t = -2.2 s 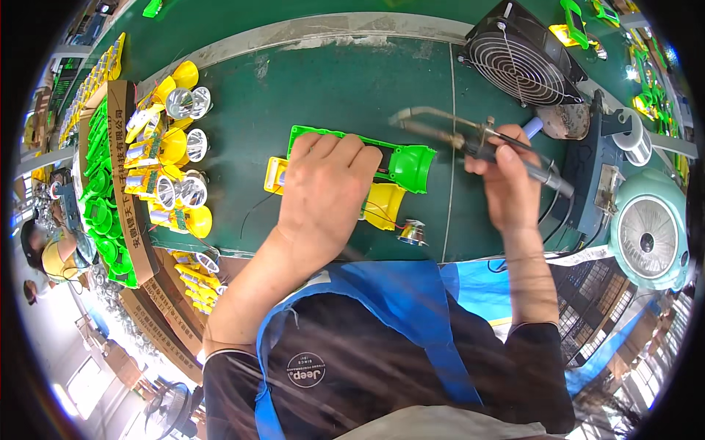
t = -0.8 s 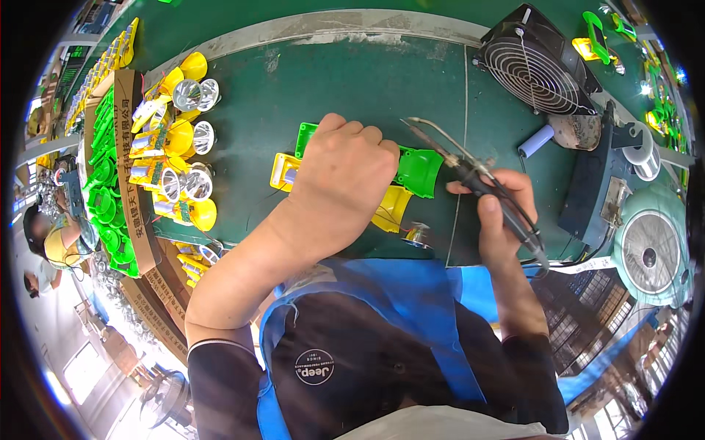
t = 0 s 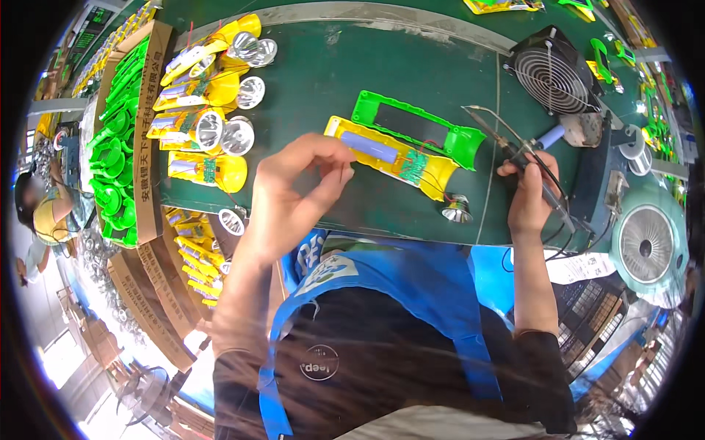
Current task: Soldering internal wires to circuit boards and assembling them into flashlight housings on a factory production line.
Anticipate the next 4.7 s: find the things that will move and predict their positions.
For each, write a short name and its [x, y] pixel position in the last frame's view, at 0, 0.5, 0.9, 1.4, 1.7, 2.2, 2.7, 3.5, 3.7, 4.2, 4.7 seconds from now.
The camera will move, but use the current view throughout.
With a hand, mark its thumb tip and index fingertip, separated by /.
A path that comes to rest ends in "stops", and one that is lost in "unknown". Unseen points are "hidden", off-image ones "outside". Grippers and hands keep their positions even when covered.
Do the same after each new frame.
soldering iron: [522, 165] [508, 175] [499, 178] [496, 184] [511, 186] [531, 179] [523, 174] [532, 143] [541, 145] [538, 140] [546, 148]
green flashlight housing half: [416, 129] [416, 129] [416, 129] [416, 129] [416, 129] [421, 133] [413, 26] outside stops
yellow flashlight body with circuit board: [393, 158] [393, 158] [393, 158] [393, 158] [393, 158] [393, 158] [424, 48] outside stops
left hand: [345, 175]/[345, 163] [393, 174]/[397, 172] [390, 174]/[394, 169] [389, 176]/[396, 169] [386, 176]/[393, 170] [380, 116]/[391, 102] [385, 59]/[377, 26] [99, 212]/[79, 166] [110, 163]/[109, 102] [124, 148]/[123, 106] [172, 99]/[161, 47]
right hand: [530, 164]/[525, 153] [509, 168]/[501, 165] [491, 171]/[488, 164] [494, 181]/[492, 170] [524, 187]/[514, 174] [549, 182]/[532, 171] [547, 180]/[531, 171] [555, 155]/[541, 136] [556, 156]/[545, 148] [554, 152]/[541, 142] [559, 155]/[546, 143]

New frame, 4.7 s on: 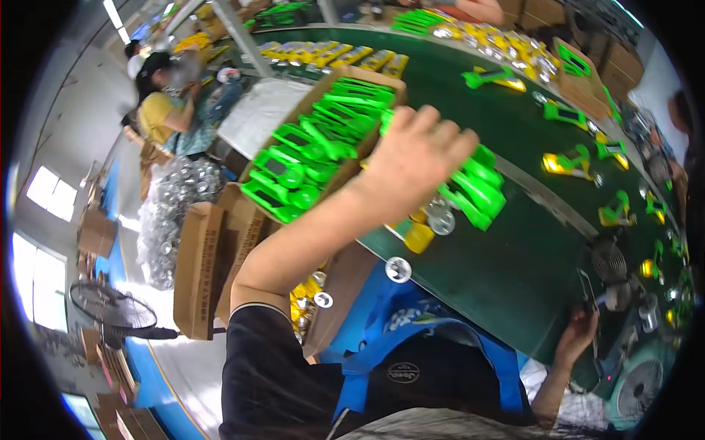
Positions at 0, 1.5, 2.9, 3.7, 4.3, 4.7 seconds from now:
soldering iron: [590, 308] [559, 315] [569, 330] [562, 329] [565, 328] [581, 317]
green flashlight housing half: [463, 198] [554, 250] stops
yellow flashlight body with circuit board: hidden [392, 74] [540, 286] stops
green flashlight housing half: [476, 170] [558, 220] stops
green flashlight housing half: [480, 189] hidden [548, 231] stops
green flashlight housing half: [478, 158] [533, 201] stops
left hand: [431, 167]/[460, 138] [400, 76]/[390, 58] [529, 290]/[537, 277] [526, 292]/[533, 285] stops
right hand: [597, 314]/[592, 305] [565, 325]/[559, 314] [576, 332]/[575, 327] [562, 327]/[564, 326] [568, 329]/[571, 326] [579, 324]/[586, 317]

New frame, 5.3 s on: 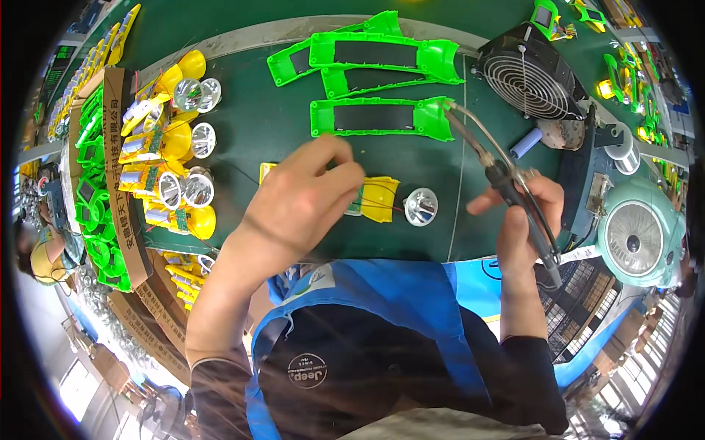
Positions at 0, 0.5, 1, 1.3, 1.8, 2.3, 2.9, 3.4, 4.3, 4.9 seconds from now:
soldering iron: [507, 187] [433, 124] [474, 177] [475, 165] [465, 171] [462, 176] [477, 178] [489, 143] [488, 173] [500, 175]
green flashlight housing half: [380, 118] [377, 117] [408, 159] [401, 160] [401, 160] [401, 160] [401, 160] [410, 159] [398, 170] [403, 172]
yellow flashlight body with circuit board: [350, 198] [381, 210] stops
left hand: [353, 201]/[356, 188] [381, 159]/[378, 147] [338, 148]/[341, 140] [342, 157]/[347, 152] [356, 159]/[355, 157] [355, 159]/[356, 158] [352, 157]/[353, 155] [379, 187]/[383, 182] [382, 179]/[386, 175] [379, 178]/[383, 175]
right hand: [510, 217]/[522, 176] [406, 129]/[422, 102] [456, 189]/[474, 164] [481, 162]/[473, 152] [458, 163]/[456, 157] [452, 170]/[454, 163] [479, 177]/[477, 164] [501, 146]/[493, 129] [478, 166]/[475, 160] [513, 196]/[511, 171]

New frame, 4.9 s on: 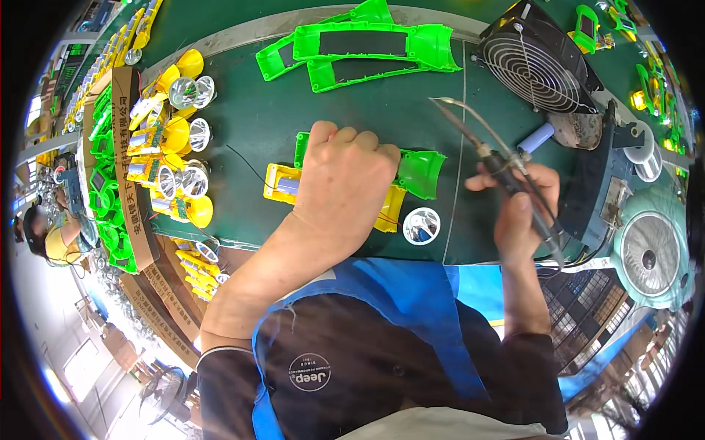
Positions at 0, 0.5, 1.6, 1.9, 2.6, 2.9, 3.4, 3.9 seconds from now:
soldering iron: [501, 174] [496, 189] [463, 197] [459, 202] [462, 206] [479, 201] [506, 174] [495, 176]
green flashlight housing half: [397, 167] [398, 167] [368, 158] [368, 158] [368, 158] [368, 158] [390, 164] [394, 175]
left hand: [372, 173]/[376, 169] [371, 176]/[377, 170] [333, 215]/[339, 213] [337, 211]/[340, 210] [335, 212]/[339, 208] [333, 212]/[337, 208] [378, 171]/[374, 174] [373, 179]/[374, 177]
right hand: [514, 198]/[515, 170] [511, 203]/[506, 179] [464, 188]/[461, 178] [452, 197]/[452, 187] [464, 203]/[463, 189] [485, 200]/[480, 182] [512, 171]/[502, 158] [489, 171]/[488, 159]

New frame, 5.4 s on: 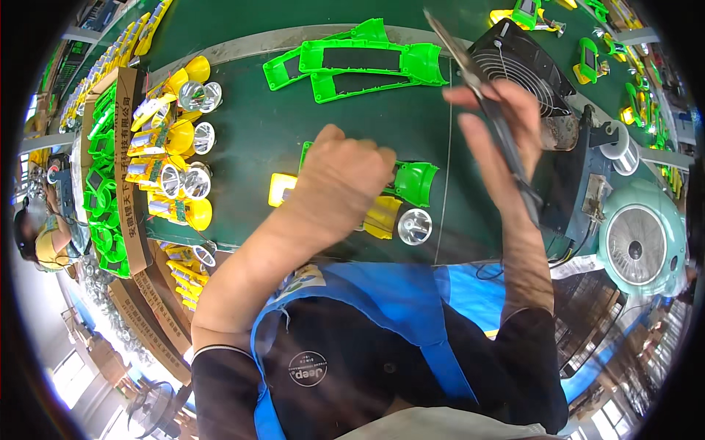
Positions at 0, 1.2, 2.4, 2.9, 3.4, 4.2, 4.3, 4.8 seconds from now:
soldering iron: [491, 112] [450, 163] [521, 159] [512, 224] [487, 205] [469, 195] [464, 200] [458, 198]
green flashlight housing half: [392, 178] outside outside outside outside hidden hidden hidden
yellow flashlight body with circuit board: [369, 214] outside outside outside outside hidden hidden hidden
green flashlight housing half: [370, 58] [418, 162] [376, 114] stops
yellow flashlight body with circuit board: hidden [149, 19] [321, 181] [370, 162] [382, 161] [372, 163] [371, 162] [390, 160]
left hand: [377, 171]/[373, 171] outside [320, 194]/[301, 137] [338, 190]/[357, 176] [371, 174]/[377, 162] [360, 173]/[359, 167] stops
right hand: [457, 122]/[482, 88] [440, 182]/[447, 177] [501, 166]/[527, 152] [513, 231]/[512, 216] [496, 208]/[491, 191] [474, 194]/[474, 185] [469, 197]/[469, 189] [455, 201]/[459, 191]

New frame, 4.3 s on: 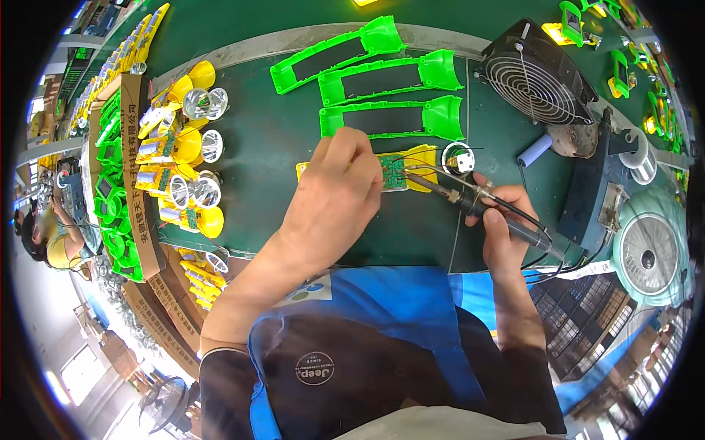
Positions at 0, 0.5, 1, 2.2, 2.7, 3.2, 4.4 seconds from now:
soldering iron: [480, 209] [475, 208] [468, 208] [459, 122] [486, 160] [464, 160] [499, 179]
green flashlight housing half: [390, 119] [390, 119] [390, 119] [378, 118] [399, 153] stops
yellow flashlight body with circuit board: [386, 172] [405, 168] [404, 168] [336, 195] stops
left hand: [371, 181]/[371, 178] [373, 181]/[375, 175] [370, 178]/[369, 173] [413, 174]/[413, 170] [347, 153]/[344, 154] stops
right hand: [486, 207]/[486, 197] [471, 210]/[476, 199] [461, 216]/[472, 199] [431, 126]/[445, 94] [479, 152]/[477, 142] [449, 150]/[452, 147] [500, 180]/[497, 164]

